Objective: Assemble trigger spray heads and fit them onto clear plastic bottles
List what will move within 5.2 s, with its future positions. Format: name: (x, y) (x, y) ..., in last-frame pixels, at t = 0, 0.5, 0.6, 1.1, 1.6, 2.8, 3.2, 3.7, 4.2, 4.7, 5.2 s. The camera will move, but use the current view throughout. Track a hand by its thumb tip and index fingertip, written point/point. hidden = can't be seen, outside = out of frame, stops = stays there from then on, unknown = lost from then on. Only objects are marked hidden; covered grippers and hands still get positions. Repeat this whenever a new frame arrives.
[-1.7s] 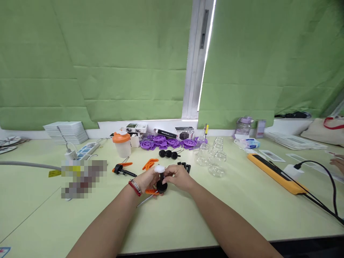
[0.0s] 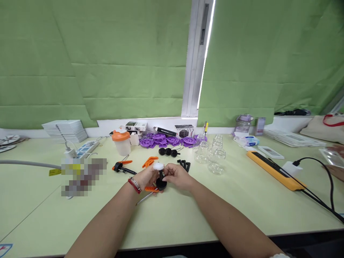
black spray head with orange trigger: (161, 183) (161, 182) (161, 182) (160, 182) (160, 182) (160, 183) (163, 164) (155, 164) (134, 164) (134, 166) (128, 164)
black pump cap with dip tube: (174, 153) (174, 153) (174, 153) (174, 153) (174, 153) (174, 153) (174, 153) (174, 153) (174, 153) (174, 153) (173, 145)
left hand: (165, 165)/(169, 174) (166, 165)/(168, 176) (165, 165)/(168, 176) (164, 165)/(168, 176) (165, 164)/(168, 176) (160, 162)/(169, 176) (172, 181)/(167, 155) (159, 163)/(160, 156) (130, 161)/(133, 157) (132, 161)/(132, 161) (143, 157)/(144, 151)
right hand: (162, 181)/(167, 175) (162, 181)/(165, 175) (162, 181)/(165, 175) (162, 181)/(165, 175) (162, 180)/(164, 175) (161, 178)/(164, 173) (163, 163)/(162, 175) (163, 173)/(166, 178) (185, 162)/(184, 162) (180, 152)/(182, 157) (179, 147)/(179, 155)

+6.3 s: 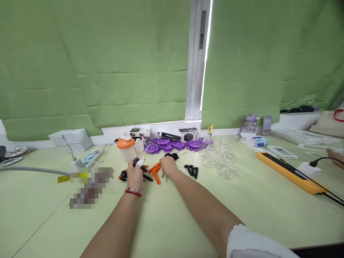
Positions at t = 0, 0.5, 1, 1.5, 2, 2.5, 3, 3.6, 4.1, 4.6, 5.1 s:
black pump cap with dip tube: (138, 163) (145, 164) (166, 172) (170, 178) (176, 181) (178, 183) (170, 180) (157, 173) (160, 174) (163, 176) (164, 176)
orange trigger lever: (157, 167) (175, 158) (198, 169) (193, 174) (186, 174) (181, 179) (175, 173) (162, 166) (165, 168) (168, 169) (169, 170)
thin metal pin: (166, 178) (166, 178) (166, 178) (166, 178) (166, 178) (166, 178) (166, 178) (166, 178) (171, 177) (175, 178) (179, 184)
left hand: (142, 161)/(139, 158) (152, 165)/(146, 158) (168, 177)/(169, 168) (175, 182)/(173, 173) (184, 187)/(179, 174) (186, 187)/(181, 174) (168, 170)/(172, 169) (153, 167)/(156, 166) (156, 167)/(159, 166) (159, 168)/(163, 167) (160, 168)/(163, 167)
right hand: (165, 165)/(162, 166) (182, 154)/(182, 151) (195, 166)/(192, 161) (190, 172)/(185, 167) (187, 176)/(186, 172) (182, 179)/(178, 177) (190, 167)/(187, 163) (177, 188)/(171, 181) (182, 189)/(177, 190) (181, 188)/(178, 187) (189, 192)/(183, 188)

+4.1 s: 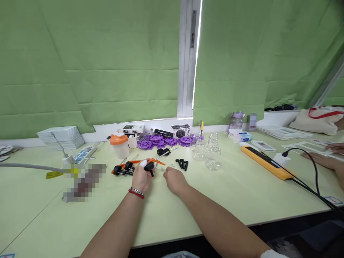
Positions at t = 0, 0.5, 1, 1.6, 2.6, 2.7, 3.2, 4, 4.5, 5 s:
black pump cap with dip tube: (150, 166) (153, 168) (154, 168) (161, 172) (171, 181) (171, 180) (166, 174) (163, 175) (159, 171) (155, 168)
orange trigger lever: (156, 161) (159, 163) (160, 163) (167, 168) (177, 177) (178, 178) (166, 169) (165, 165) (157, 162) (153, 159)
black spray nozzle: (186, 165) (186, 165) (186, 165) hidden hidden hidden hidden hidden (191, 163) (168, 170)
thin metal pin: (162, 170) (165, 171) (169, 176) (169, 167) (171, 169) hidden hidden hidden hidden hidden
left hand: (147, 160)/(150, 160) (150, 161)/(154, 161) (151, 162)/(154, 161) (160, 164)/(162, 164) (171, 172)/(172, 173) (170, 172)/(170, 173) (164, 166)/(164, 165) (167, 169)/(167, 170) (160, 164)/(159, 165) (155, 160)/(154, 162)
right hand: (172, 180)/(168, 182) (171, 179)/(169, 179) (178, 183)/(173, 179) (173, 163)/(169, 165) (170, 163)/(172, 163) (168, 167)/(169, 167) (166, 181)/(161, 171) (175, 162)/(172, 156) (191, 164)/(193, 163) (169, 172)/(167, 173)

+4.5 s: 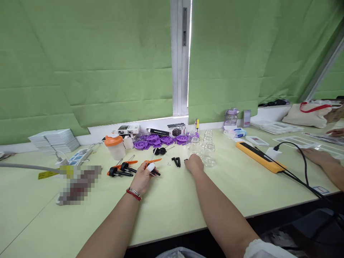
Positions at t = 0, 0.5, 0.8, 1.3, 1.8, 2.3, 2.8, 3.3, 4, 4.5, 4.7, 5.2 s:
black pump cap with dip tube: (154, 171) (150, 168) (150, 170) (149, 167) (150, 167) (149, 161) (155, 160) (156, 163) (158, 167) (157, 168) (157, 168) (154, 171)
black spray nozzle: (186, 161) (163, 169) (161, 172) (163, 170) (162, 171) (158, 170) (162, 176) (162, 177) (162, 179) (162, 179) (162, 179) (159, 177)
left hand: (155, 163)/(154, 164) (150, 160)/(149, 162) (152, 161)/(151, 162) (158, 171)/(154, 164) (159, 172)/(154, 165) (159, 173)/(148, 155) (167, 182)/(154, 150) (169, 185)/(157, 153) (168, 185)/(159, 154) (169, 186)/(161, 156) (168, 184)/(161, 156) (163, 179)/(158, 160)
right hand: (187, 162)/(189, 161) (164, 171)/(163, 172) (162, 174)/(161, 174) (165, 172)/(162, 173) (164, 172)/(157, 170) (158, 172)/(153, 166) (160, 172)/(156, 167) (159, 172)/(156, 169) (159, 173)/(156, 173) (158, 174)/(155, 173) (159, 173)/(156, 173) (171, 160)/(169, 161)

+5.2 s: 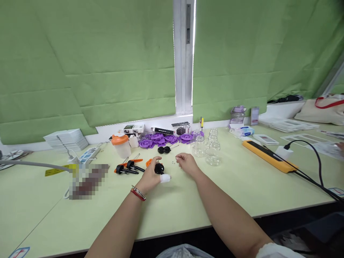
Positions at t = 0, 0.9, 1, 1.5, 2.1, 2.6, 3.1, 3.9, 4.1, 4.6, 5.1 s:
black pump cap with dip tube: (159, 169) (160, 179) stops
left hand: (168, 176)/(163, 159) (161, 166)/(167, 167) (162, 166)/(167, 167) (164, 166)/(168, 170) (168, 165)/(169, 175) stops
right hand: (175, 158)/(173, 159) (178, 166)/(177, 168) (178, 166)/(176, 168) (166, 166)/(165, 166) (165, 172)/(164, 171) (164, 173)/(164, 171) (163, 174)/(165, 172) (163, 177)/(165, 171) stops

